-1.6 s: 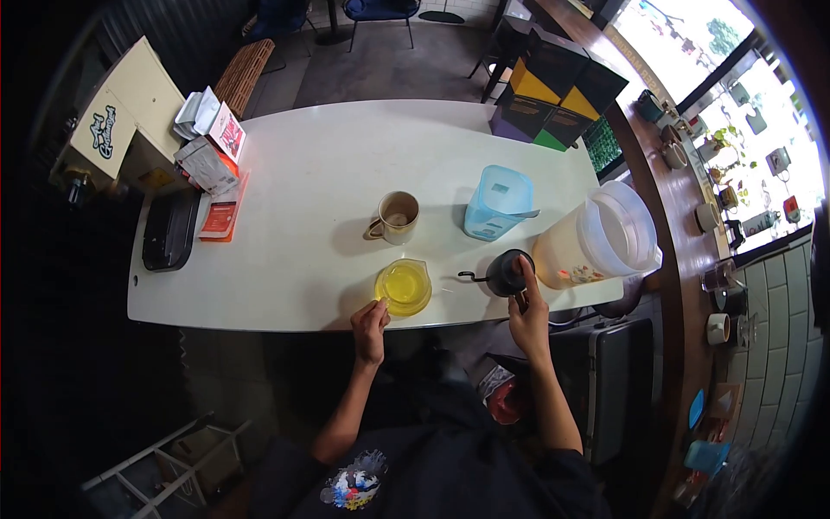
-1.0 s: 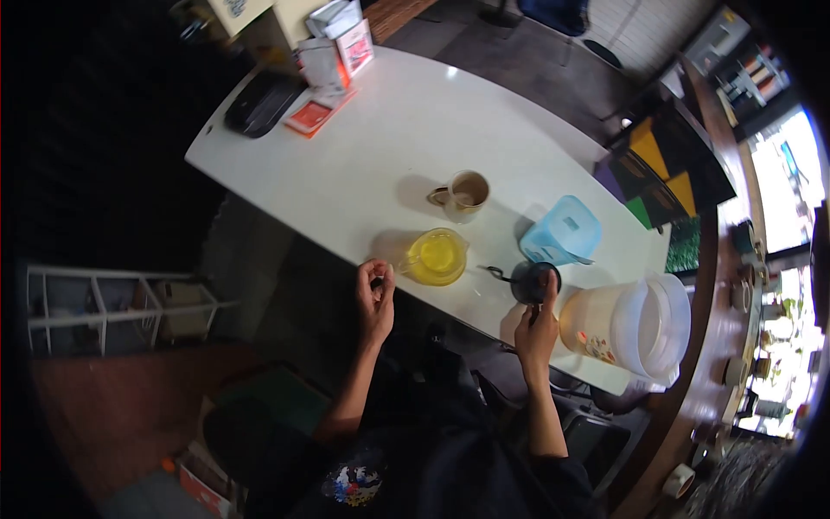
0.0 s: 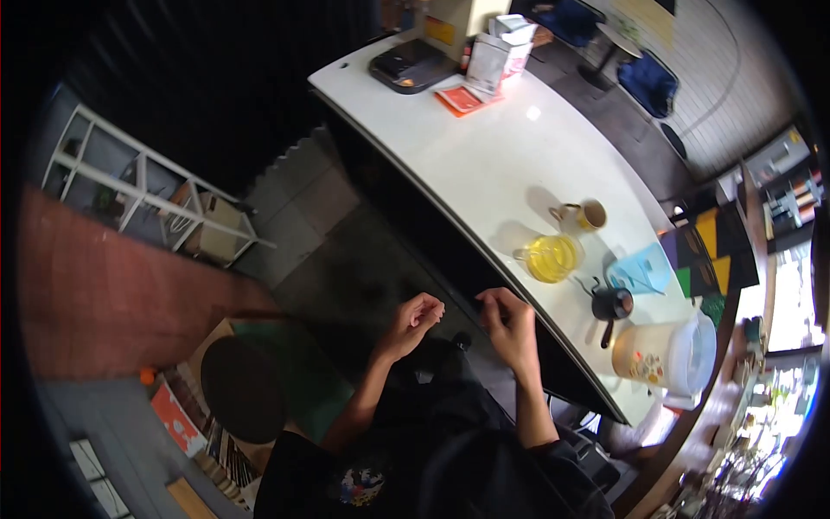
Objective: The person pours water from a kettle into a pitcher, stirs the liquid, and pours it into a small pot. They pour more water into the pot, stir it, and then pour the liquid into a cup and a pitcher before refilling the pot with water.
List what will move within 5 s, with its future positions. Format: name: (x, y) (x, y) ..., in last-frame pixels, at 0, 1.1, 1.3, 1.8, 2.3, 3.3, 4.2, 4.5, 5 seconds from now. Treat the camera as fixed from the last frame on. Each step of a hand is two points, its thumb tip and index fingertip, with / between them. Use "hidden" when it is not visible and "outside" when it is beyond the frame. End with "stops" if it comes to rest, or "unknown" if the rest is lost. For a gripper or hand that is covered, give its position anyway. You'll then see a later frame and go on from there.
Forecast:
dark grey cloth: hidden outside outside outside outside (354, 307) (343, 298) (348, 299) (392, 300)
left hand: (440, 310)/(441, 312) (339, 504)/(339, 500) outside outside outside (359, 331)/(354, 329) (355, 314)/(346, 306) (367, 318)/(357, 309) (416, 321)/(408, 314)
right hand: (488, 298)/(483, 299) (328, 484)/(341, 486) outside outside outside (400, 301)/(388, 295) (362, 309)/(353, 302) (369, 310)/(360, 303) (413, 303)/(407, 301)

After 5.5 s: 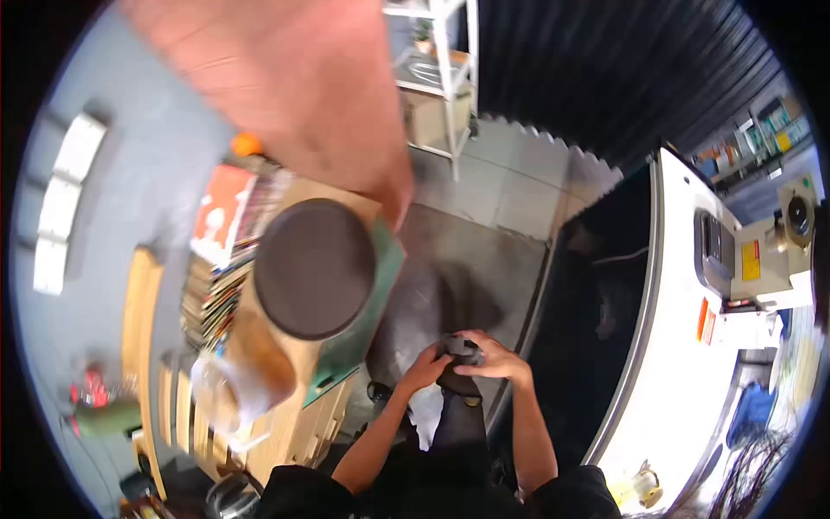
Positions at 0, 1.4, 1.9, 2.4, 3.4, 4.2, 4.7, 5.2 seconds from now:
small glass pitcher: (624, 493) (624, 493) (624, 493) (624, 493) (608, 502) outside (640, 517) (617, 508)
dark grey cloth: (459, 361) (159, 491) hidden hidden hidden hidden hidden hidden
left hand: (451, 359)/(453, 344) (233, 456)/(228, 445) (612, 501)/(626, 488) (586, 501)/(602, 485) (646, 478)/(649, 468) (639, 478)/(658, 472) (632, 473)/(652, 469) (631, 480)/(654, 474)
right hand: (457, 367)/(458, 339) (372, 471)/(367, 469) (607, 504)/(603, 504) outside (588, 512)/(576, 508) outside outside outside

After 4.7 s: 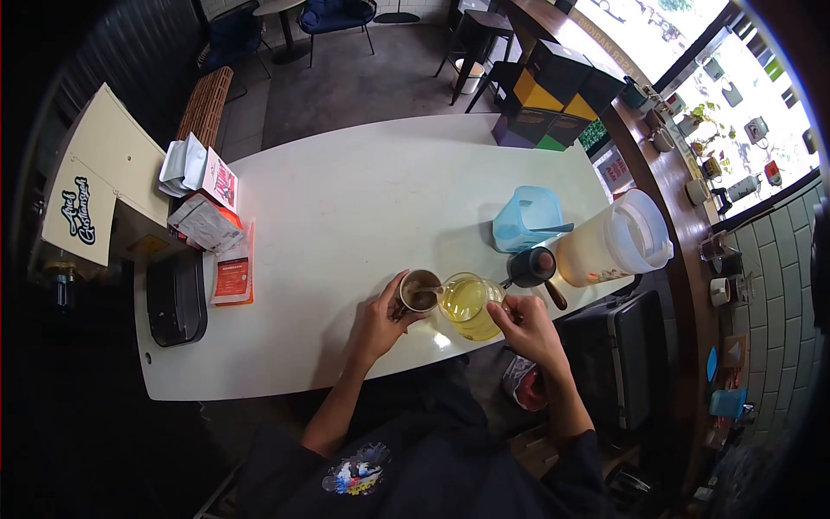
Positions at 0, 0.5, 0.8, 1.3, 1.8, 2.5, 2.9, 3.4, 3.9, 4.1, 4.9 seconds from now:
beige ceramic mug: (419, 292) (417, 294) (418, 297) (409, 289) (414, 292) (413, 267) stops
small black gooseneck pot: (530, 267) (530, 267) (530, 267) (530, 267) (530, 267) (530, 267) (530, 269) (546, 286) (547, 285) (538, 285) (580, 312)
black pot lid with wooden knob: (542, 262) (542, 262) (542, 262) (542, 262) (542, 262) (542, 262) (541, 264) (556, 282) (573, 283) (587, 298) (568, 297)
left hand: (420, 317)/(406, 274) (429, 315)/(410, 273) (428, 313)/(415, 271) (424, 307)/(408, 269) (428, 309)/(411, 271) (430, 286)/(410, 248) (427, 283)/(407, 242) (440, 288)/(427, 248) (539, 328)/(529, 297) (536, 307)/(522, 296) (590, 338)/(582, 341)
right hand: (490, 304)/(515, 323) (496, 317)/(506, 341) (495, 326)/(499, 347) (488, 317)/(483, 334) (487, 316)/(481, 332) (540, 310)/(546, 305) (540, 301)/(552, 263) (540, 304)/(568, 285) (570, 292)/(581, 280) (584, 303)/(594, 296) (586, 334)/(594, 311)

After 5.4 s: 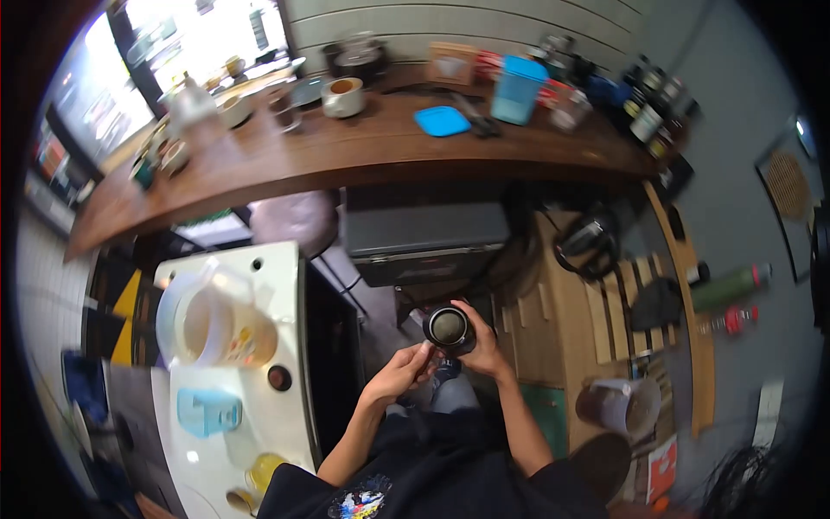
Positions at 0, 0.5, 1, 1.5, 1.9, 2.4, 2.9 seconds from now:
small black gooseneck pot: (449, 330) (542, 280) (522, 265) (523, 230) (511, 235) (482, 246) (465, 249)
black and steel electric kettle: (587, 243) (587, 243) (589, 239) (604, 231) (573, 235) (542, 239) (530, 239)
left hand: (428, 342)/(442, 358) (526, 284)/(528, 299) (506, 268)/(514, 284) (512, 240)/(519, 256) (495, 246)/(508, 263) (470, 258)/(482, 275) (452, 263)/(466, 281)
right hand: (443, 349)/(455, 301) (603, 266)/(620, 261) (603, 257)/(606, 260) (634, 249)/(639, 248) (609, 241)/(612, 237) (575, 232)/(577, 226) (562, 227)/(561, 221)

